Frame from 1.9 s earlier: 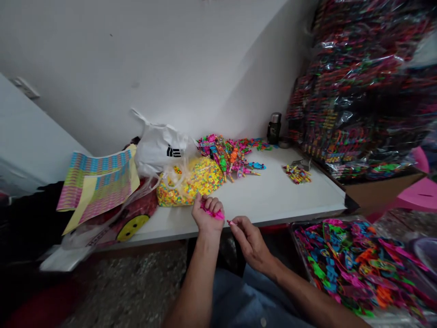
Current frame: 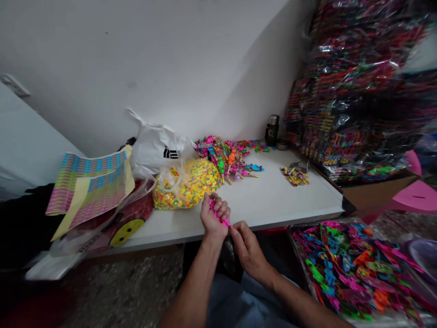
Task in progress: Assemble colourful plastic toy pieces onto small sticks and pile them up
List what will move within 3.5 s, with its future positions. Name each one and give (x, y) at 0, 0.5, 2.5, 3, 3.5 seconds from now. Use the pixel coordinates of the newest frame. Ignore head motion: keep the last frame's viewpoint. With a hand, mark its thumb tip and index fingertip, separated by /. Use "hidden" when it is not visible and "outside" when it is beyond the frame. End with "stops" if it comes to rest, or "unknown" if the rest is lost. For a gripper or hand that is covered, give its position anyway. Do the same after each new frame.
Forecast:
handful of colourful toy skateboards: hidden hidden hidden (349, 241) (407, 219)
left hand: (208, 195)/(216, 198) (218, 189)/(215, 186) (237, 195)/(233, 195) stops

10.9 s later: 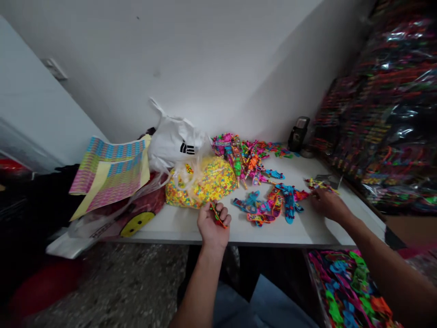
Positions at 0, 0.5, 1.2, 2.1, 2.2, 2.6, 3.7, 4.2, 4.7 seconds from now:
orange-edged dark green toy skateboard: (217, 216) (200, 228) (197, 241) (202, 235) (203, 236) (208, 235) (211, 239) (217, 226) hidden
small patterned stick with pink tip: hidden (262, 227) (218, 254) (222, 246) (223, 245) (226, 245) (228, 250) (233, 236) hidden
left hand: (210, 203)/(214, 204) (190, 211)/(194, 219) (181, 217)/(184, 228) (189, 216)/(194, 225) (189, 217)/(195, 225) (195, 216)/(201, 225) (203, 217)/(204, 228) (205, 205)/(211, 213) (228, 201)/(223, 199)
right hand: (314, 197)/(314, 196) (267, 230)/(265, 227) (221, 262)/(213, 251) (225, 254)/(219, 247) (226, 253)/(220, 246) (228, 252)/(222, 244) (230, 257)/(222, 252) (237, 241)/(229, 237) unknown

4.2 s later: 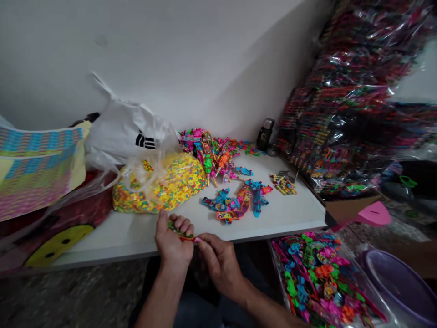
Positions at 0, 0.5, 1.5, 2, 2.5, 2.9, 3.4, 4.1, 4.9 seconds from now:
pink and orange toy skateboard: (266, 190) (266, 190) (266, 190) (266, 190) (266, 190) (264, 188) (254, 181) (192, 231) (178, 244)
small patterned stick with yellow tip: hidden hidden hidden hidden hidden hidden hidden (236, 227) (202, 258)
left hand: (166, 208)/(174, 217) (195, 202)/(191, 201) (198, 202)/(194, 203) stops

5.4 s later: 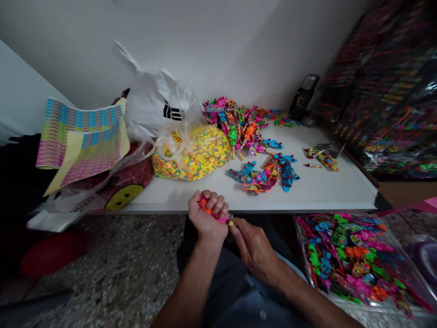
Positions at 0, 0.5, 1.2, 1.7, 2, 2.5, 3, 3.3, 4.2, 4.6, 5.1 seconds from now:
pink and orange toy skateboard: (212, 210) (208, 210) (208, 190) hidden hidden hidden hidden hidden hidden hidden hidden
small patterned stick with yellow tip: (231, 223) (227, 221) (227, 205) hidden hidden hidden hidden hidden hidden hidden hidden
blue toy skateboard: hidden (289, 155) (289, 155) (287, 154) (286, 154) (291, 145) (260, 151) (244, 172) (212, 191) (211, 192) (212, 198)
small patterned stick with yellow tip: (313, 165) (313, 165) (313, 165) (313, 165) (313, 165) (313, 165) (313, 165) (313, 165) (270, 189) (238, 207) (234, 211)
left hand: (202, 191)/(207, 200) (200, 192)/(203, 199) (193, 171)/(207, 177) (229, 177)/(224, 170) (226, 175)/(220, 171) (222, 175)/(216, 172) (220, 155)/(239, 153) (227, 158)/(237, 158) (196, 170)/(200, 176) (196, 171)/(199, 177) (197, 175)/(202, 181)
right hand: (233, 231)/(229, 234) (228, 229)/(226, 234) (231, 209)/(228, 215) (274, 134)/(273, 128) (292, 160)/(285, 153) (294, 154)/(291, 148) (268, 165)/(268, 155) (246, 188)/(248, 181) unknown

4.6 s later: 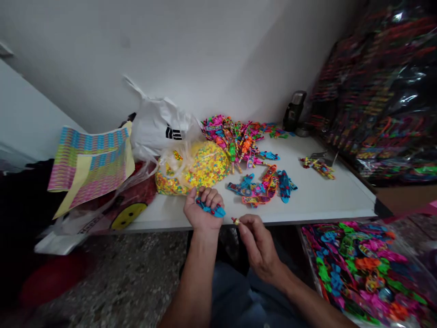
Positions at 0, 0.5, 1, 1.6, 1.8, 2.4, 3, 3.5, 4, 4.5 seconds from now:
blue toy skateboard: (211, 209) (212, 214) (211, 212) (214, 214) (215, 216) (218, 197) hidden hidden hidden hidden
small patterned stick with yellow tip: (237, 221) (231, 227) (230, 227) (229, 228) (230, 229) (235, 211) hidden hidden hidden hidden
toy skateboard with orange underside: hidden hidden hidden hidden hidden hidden (232, 185) (228, 191) (212, 193) (215, 209)
small patterned stick with pale pink tip: hidden hidden hidden hidden hidden hidden hidden hidden (317, 174) (235, 222)
left hand: (197, 188)/(199, 194) (198, 192)/(203, 198) (197, 193)/(204, 196) (204, 196)/(208, 200) (207, 198)/(210, 202) (197, 188)/(211, 186) (263, 198)/(263, 194) (249, 195)/(254, 186) (204, 182)/(205, 182) (199, 189)/(204, 198)
right hand: (242, 231)/(238, 228) (236, 234)/(233, 232) (237, 230)/(235, 236) (235, 233)/(234, 239) (235, 234)/(233, 240) (242, 211)/(240, 214) (287, 155)/(286, 149) (323, 172)/(327, 170) (312, 180)/(313, 179) (239, 231)/(235, 228)

